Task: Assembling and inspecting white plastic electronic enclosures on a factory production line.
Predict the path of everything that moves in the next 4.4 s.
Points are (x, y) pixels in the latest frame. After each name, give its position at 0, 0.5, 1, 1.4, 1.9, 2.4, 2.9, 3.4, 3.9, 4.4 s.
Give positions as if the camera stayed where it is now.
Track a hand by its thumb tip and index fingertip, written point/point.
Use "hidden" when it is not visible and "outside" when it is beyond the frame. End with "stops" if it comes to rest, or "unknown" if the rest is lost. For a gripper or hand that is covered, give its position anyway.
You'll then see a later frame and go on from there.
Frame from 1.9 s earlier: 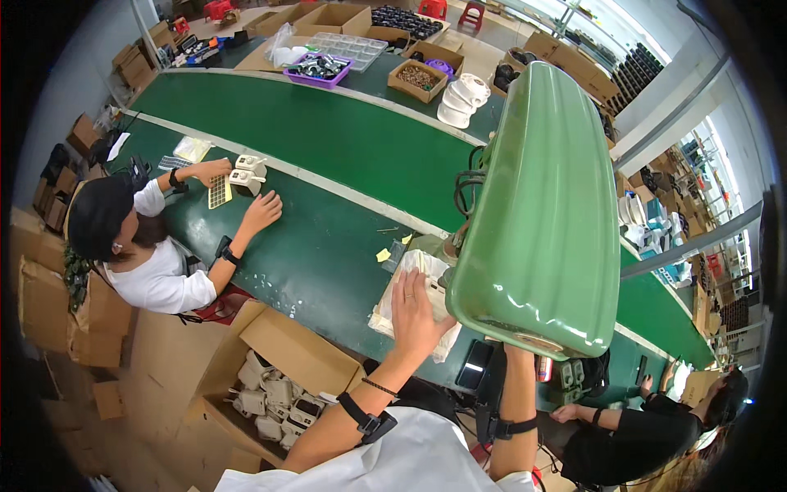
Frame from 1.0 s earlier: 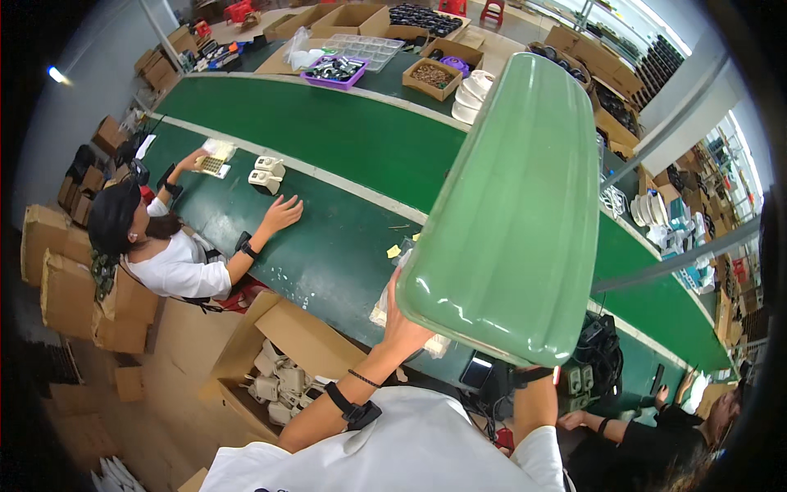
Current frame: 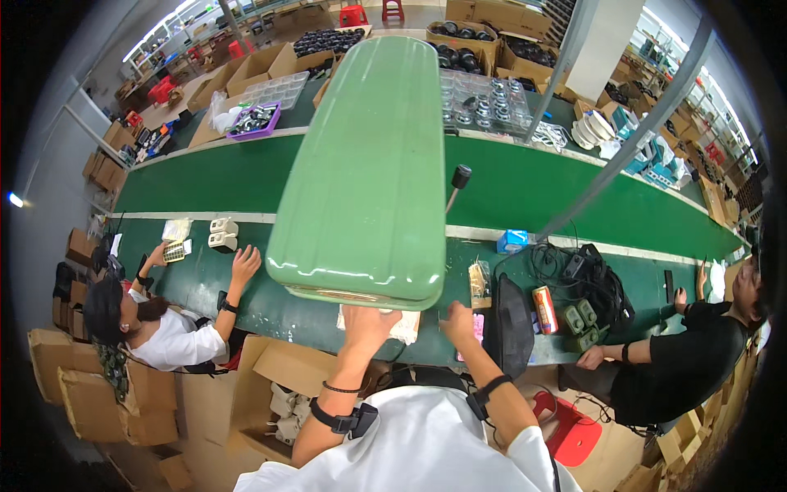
white plastic speaker enclosure: (380, 312) (360, 325) (389, 398) (384, 440) (373, 432) (333, 369) (275, 284) (184, 253) stops
thin wooden pick: hidden hidden (485, 351) (447, 444) (417, 431) hidden hidden hidden hidden hidden
left hand: (398, 313)/(389, 288) (334, 314)/(366, 316) (394, 435)/(373, 368) (393, 477)/(372, 420) (389, 460)/(366, 416) (350, 391)/(318, 339) (289, 288)/(257, 282) (285, 324)/(274, 317) (319, 410)/(304, 413) (301, 426)/(283, 414)
right hand: (443, 321)/(450, 311) (460, 303)/(464, 297) (516, 342)/(521, 333) (464, 450)/(474, 438) (418, 455)/(429, 452) (428, 383)/(436, 380) (437, 314)/(440, 314) (448, 313)/(455, 306) (457, 301)/(456, 304) (463, 295)/(461, 295)

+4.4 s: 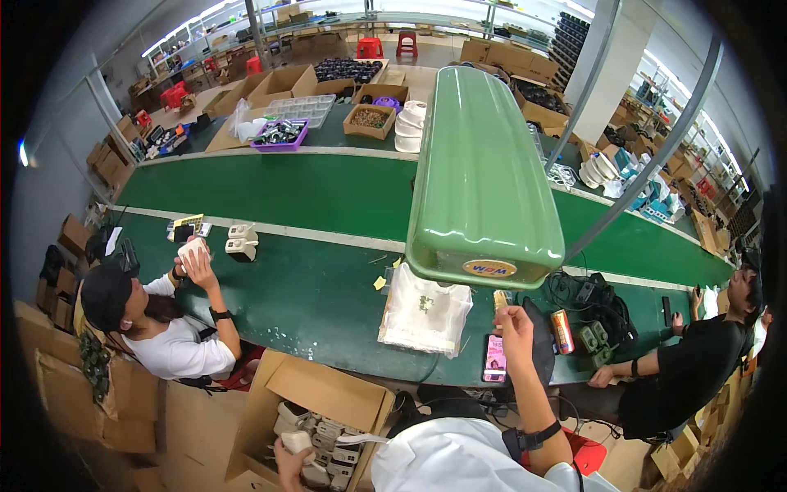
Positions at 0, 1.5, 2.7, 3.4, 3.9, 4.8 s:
white plastic speaker enclosure: (295, 442) (431, 311) hidden (431, 320) (416, 345) (464, 427)
thin wooden pick: hidden hidden hidden (479, 338) (467, 346) (534, 426)
press lever with black knob: hidden (541, 194) hidden (560, 227) (554, 190) (554, 190)
left hand: (313, 449)/(290, 435) (447, 318)/(424, 283) (447, 323)/(442, 309) (451, 323)/(431, 295) (408, 332)/(416, 330) (474, 466)/(471, 404)
right hand: (504, 311)/(501, 312) (553, 204)/(527, 203) (509, 212)/(513, 205) (563, 227)/(530, 225) (468, 341)/(480, 334) (577, 411)/(583, 400)

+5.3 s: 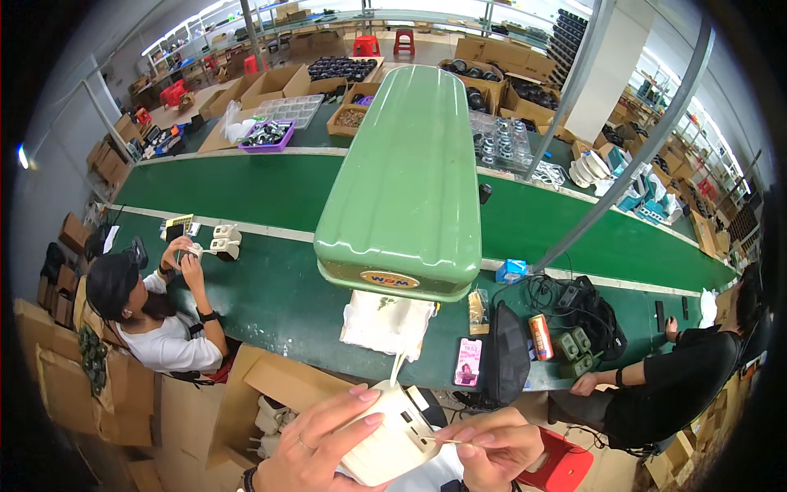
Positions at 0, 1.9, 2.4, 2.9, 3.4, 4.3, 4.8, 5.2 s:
white plastic speaker enclosure: (387, 437) hidden (165, 259) stops
white plastic speaker enclosure: hidden hidden hidden hidden (273, 413) (384, 332) (387, 318) (393, 308)
right hand: (473, 447)/(478, 439) (424, 339)/(437, 325) (429, 335)/(431, 338) (481, 319)/(470, 322) (487, 315)/(478, 320) (392, 351)/(409, 317) (396, 333)/(415, 306) (506, 202)/(482, 205)

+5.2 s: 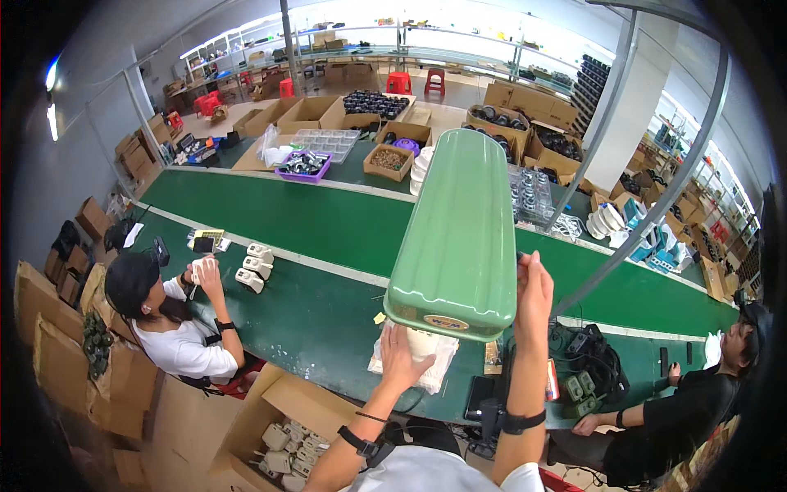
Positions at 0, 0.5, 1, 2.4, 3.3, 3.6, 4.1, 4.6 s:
white plastic speaker enclosure: (419, 344) (412, 342) (408, 341) (423, 351) (396, 388) (390, 442) (392, 459) (327, 464)
thin wooden pick: hidden hidden hidden hidden hidden (460, 433) (446, 457) (413, 437)
press lever with black knob: (520, 260) hidden hidden (505, 255) stops
left hand: (431, 357)/(404, 321) (435, 360)/(409, 325) (434, 364)/(413, 329) (426, 361)/(407, 332) (377, 380)/(387, 372) (398, 473)/(374, 420) outside/(379, 446) (390, 473)/(377, 429)
right hand: (532, 259)/(511, 260) (474, 348)/(470, 341) (498, 314)/(488, 311) (486, 334)/(487, 333) (484, 362)/(487, 355) (495, 416)/(505, 411) (463, 457)/(471, 451) (418, 445)/(418, 441)

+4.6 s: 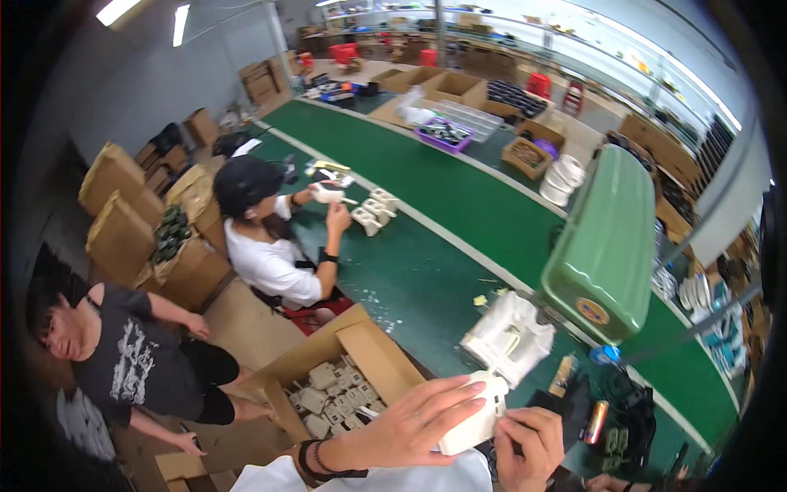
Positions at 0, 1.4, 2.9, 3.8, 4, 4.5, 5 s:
white plastic speaker enclosure: (472, 413) (347, 193) stops
left hand: (455, 447)/(478, 397) (341, 400)/(333, 394) (500, 341)/(497, 322) (516, 353)/(505, 309) (516, 354)/(507, 311) (514, 360)/(505, 321) (517, 361)/(518, 327)
right hand: (503, 426)/(509, 420) (529, 388)/(538, 380) (516, 346)/(525, 347) (614, 327)/(612, 320) (556, 360)/(556, 351) (581, 366)/(574, 363) (589, 370)/(587, 366)

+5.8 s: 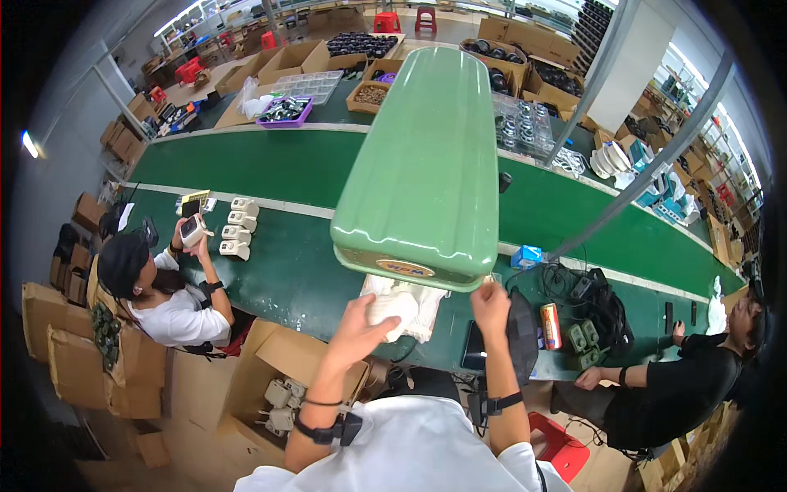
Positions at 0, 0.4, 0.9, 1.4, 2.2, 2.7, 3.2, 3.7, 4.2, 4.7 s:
white plastic speaker enclosure: (392, 311) (379, 323) (382, 337) (391, 439) (391, 419) (389, 392) (300, 294) (292, 279) stops
thin wooden pick: hidden hidden (479, 313) (459, 451) (445, 417) (423, 398) hidden hidden hidden hidden
left hand: (395, 314)/(384, 297) (355, 308)/(387, 310) (374, 350)/(373, 320) (403, 472)/(382, 425) (399, 454)/(380, 406) (394, 422)/(380, 377) (310, 299)/(283, 282) (283, 318)/(270, 309) (337, 445)/(330, 424) (323, 434)/(310, 417)
right hand: (480, 289)/(484, 289) (445, 323)/(457, 312) (489, 314)/(493, 302) (481, 457)/(485, 442) (452, 421)/(471, 417) (427, 403)/(431, 400) (453, 336)/(455, 335) (461, 350)/(465, 339) (454, 346)/(453, 339) (454, 346)/(453, 342)

